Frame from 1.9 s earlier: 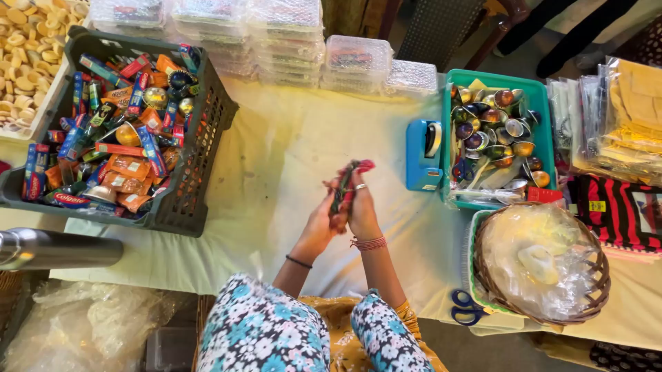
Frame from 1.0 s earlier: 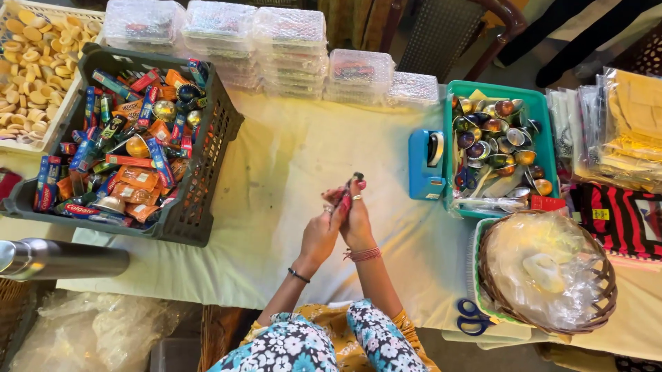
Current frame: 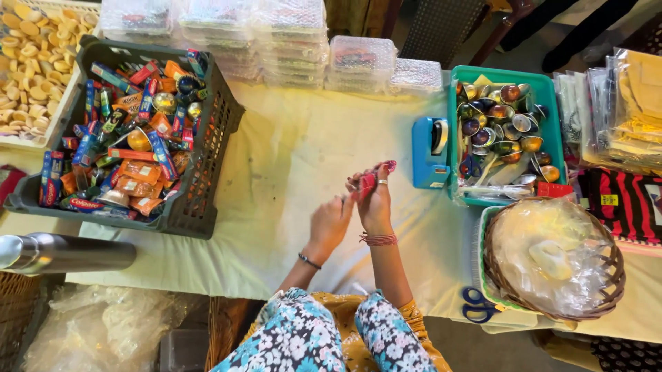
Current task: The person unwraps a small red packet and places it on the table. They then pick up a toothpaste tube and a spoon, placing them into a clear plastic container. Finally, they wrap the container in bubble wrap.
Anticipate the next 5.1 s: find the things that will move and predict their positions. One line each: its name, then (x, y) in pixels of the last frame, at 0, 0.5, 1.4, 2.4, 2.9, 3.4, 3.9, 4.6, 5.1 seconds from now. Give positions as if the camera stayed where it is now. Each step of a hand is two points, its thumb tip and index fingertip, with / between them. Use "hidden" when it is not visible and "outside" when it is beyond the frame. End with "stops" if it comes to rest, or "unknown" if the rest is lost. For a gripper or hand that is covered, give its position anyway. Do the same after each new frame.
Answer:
red patterned cloth: (370, 180) (358, 184) (391, 164) (352, 171) (361, 172) (373, 168) (383, 165) (351, 177) (377, 165)
small dark green bottle: (364, 184) (360, 170) (365, 196) (345, 186) (355, 191) (368, 197) (376, 195) (346, 184) (367, 191)
left hand: (352, 198)/(346, 207) (344, 190)/(355, 208) (357, 206)/(350, 211) (351, 198)/(345, 193) (358, 204)/(351, 205) (366, 204)/(368, 224) (373, 214)/(368, 214) (367, 208)/(337, 168) (366, 205)/(358, 200)
right hand: (388, 168)/(373, 170) (365, 171)/(345, 181) (396, 168)/(383, 176) (368, 177)/(359, 176) (368, 171)/(363, 169) (385, 164)/(371, 169) (394, 164)/(378, 166) (359, 177)/(354, 190) (389, 169)/(377, 179)

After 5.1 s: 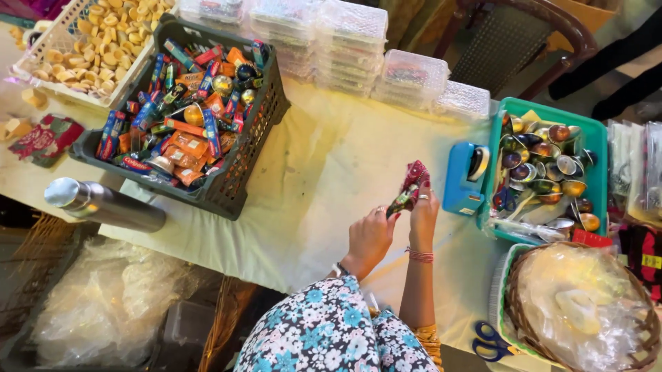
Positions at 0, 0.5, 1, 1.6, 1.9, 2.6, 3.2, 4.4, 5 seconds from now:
red patterned cloth: (416, 177) (422, 182) (384, 180) (416, 181) (392, 183) (427, 193) (418, 185) (397, 187) (402, 180)
small dark green bottle: (401, 200) (408, 202) (398, 167) (398, 195) (397, 191) (325, 182) (292, 162) stops
small red and blue toothpaste box: (238, 120) (238, 120) (238, 120) (238, 120) (238, 120) (238, 120) (241, 111) (383, 182) (377, 178)
left hand: (399, 214)/(391, 208) (400, 214)/(386, 212) (384, 189)/(385, 216) (393, 203)/(388, 203) (393, 206)/(390, 215) (315, 189)/(309, 192) (246, 123)/(233, 113) (368, 195)/(362, 189) (367, 197)/(369, 209)
right hand: (428, 183)/(414, 190) (438, 183)/(418, 181) (398, 177)/(372, 188) (427, 178)/(407, 180) (409, 182)/(386, 189) (441, 190)/(429, 187) (429, 189)/(422, 177) (403, 180)/(389, 177) (412, 180)/(402, 169)

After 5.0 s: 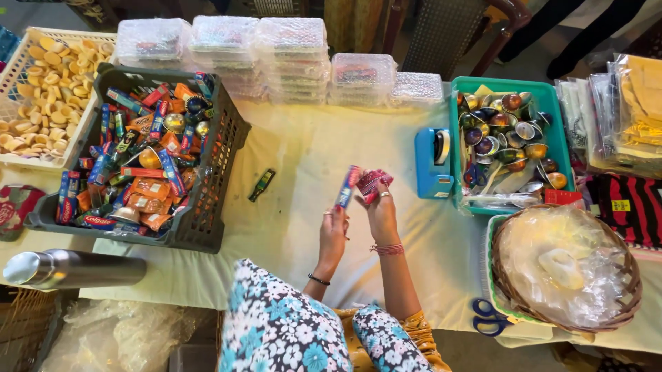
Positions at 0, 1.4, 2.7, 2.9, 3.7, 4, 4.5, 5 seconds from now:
red patterned cloth: (372, 184) (348, 190) (365, 191) (385, 189) (355, 200) (376, 196) (355, 187) (359, 189)
small red and blue toothpaste box: (346, 188) (356, 189) (372, 184) (378, 206) (349, 194) (356, 206) (349, 189) (353, 196)
left hand: (342, 208)/(347, 219) (355, 213)/(348, 211) (362, 204)/(364, 224) (372, 219)/(370, 238) (335, 183)/(334, 170) (349, 213)/(341, 201) (329, 207)/(327, 196) (352, 223)/(328, 199)
right hand: (381, 182)/(370, 174) (363, 192)/(354, 192) (378, 192)/(364, 191) (397, 187)/(382, 187) (366, 188)/(355, 192) (389, 187)/(375, 186) (362, 196)/(355, 190) (366, 188)/(352, 184)

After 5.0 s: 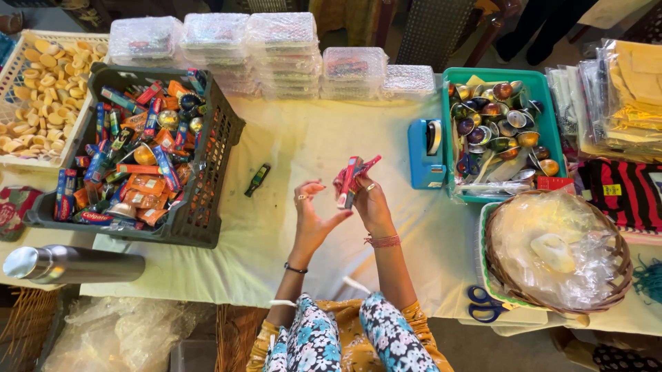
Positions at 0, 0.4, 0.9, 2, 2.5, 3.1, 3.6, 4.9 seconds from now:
red patterned cloth: (354, 176) (344, 195) (345, 183) (326, 197) (343, 202) (346, 200) (356, 235) (360, 228)
small red and blue toothpaste box: (348, 182) (333, 185) (324, 181) (325, 175) (344, 190) (336, 212) (273, 182) (272, 190)
small shiny gold cup: (168, 119) (168, 119) (168, 119) (168, 119) (168, 119) (168, 119) (168, 119) (218, 122)
left hand: (347, 209)/(324, 186) (352, 219)/(321, 163) (351, 205)/(307, 158) (314, 193)/(324, 187) (335, 212)/(336, 199) (338, 220)/(331, 216) (271, 198)/(265, 194) (225, 130)/(202, 115)
right hand: (361, 175)/(347, 171) (345, 197)/(338, 199) (346, 192)/(342, 198) (326, 197)/(329, 186) (344, 201)/(349, 193) (345, 199)/(346, 185) (361, 229)/(359, 222) (371, 221)/(362, 217)

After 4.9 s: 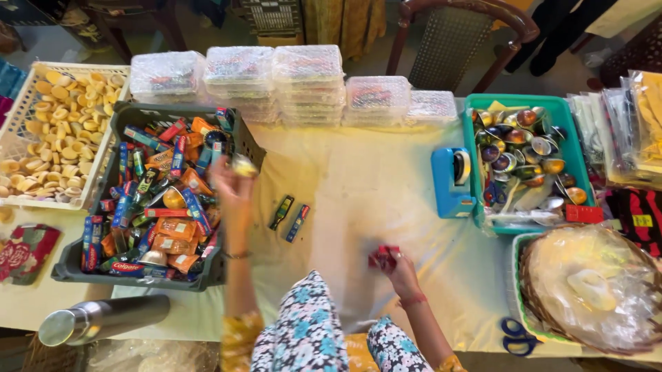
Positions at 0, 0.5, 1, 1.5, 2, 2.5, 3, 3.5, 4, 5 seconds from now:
red patterned cloth: (383, 257) (370, 224) (369, 235) (366, 234) (366, 230) (370, 225) (363, 234) (382, 219) (363, 232) (377, 222)
small shiny gold cup: (243, 166) (364, 230) (367, 239) (359, 227) (362, 237) (362, 232) (364, 241) (375, 240) (366, 243) (374, 243)
left hand: (249, 172)/(223, 157) (359, 215)/(374, 213) (361, 229)/(375, 224) (353, 221)/(359, 209) (358, 221)/(368, 213) (347, 214)/(367, 207) (354, 219)/(368, 211) (363, 215)/(385, 214) (354, 218)/(372, 216) (369, 226)/(378, 228)
right hand: (394, 250)/(384, 246) (374, 241)/(363, 222) (372, 235)/(365, 217) (370, 246)/(365, 222) (366, 233)/(359, 212) (373, 239)/(369, 215) (367, 252)/(361, 225) (386, 232)/(382, 206) (370, 246)/(364, 222) (383, 223)/(374, 212)

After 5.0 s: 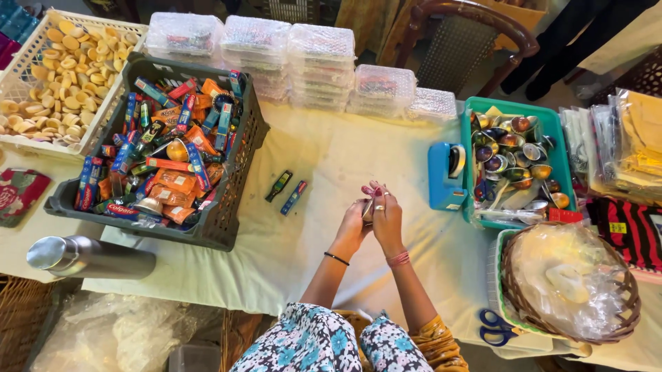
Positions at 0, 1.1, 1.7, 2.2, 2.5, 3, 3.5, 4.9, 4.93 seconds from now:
red patterned cloth: (373, 192) (351, 205) (365, 201) (363, 198) (357, 203) (368, 195) (354, 199) (367, 268) (367, 269)
small shiny gold cup: (368, 211) (354, 220) (366, 212) (359, 212) (361, 216) (361, 210) (359, 213) (319, 194) (317, 192)
left hand: (364, 202)/(372, 204) (345, 197)/(353, 201) (363, 197)/(376, 192) (358, 197)/(371, 184) (359, 195)/(370, 188) (355, 196)/(360, 185) (357, 196)/(369, 189) (331, 195)/(328, 192) (328, 193)/(324, 187)
right hand: (378, 193)/(371, 183) (357, 218)/(356, 205) (374, 208)/(371, 200) (377, 221)/(369, 198) (366, 211)/(363, 197) (366, 208)/(367, 192) (357, 216)/(354, 197) (376, 250)/(369, 247) (376, 250)/(369, 248)

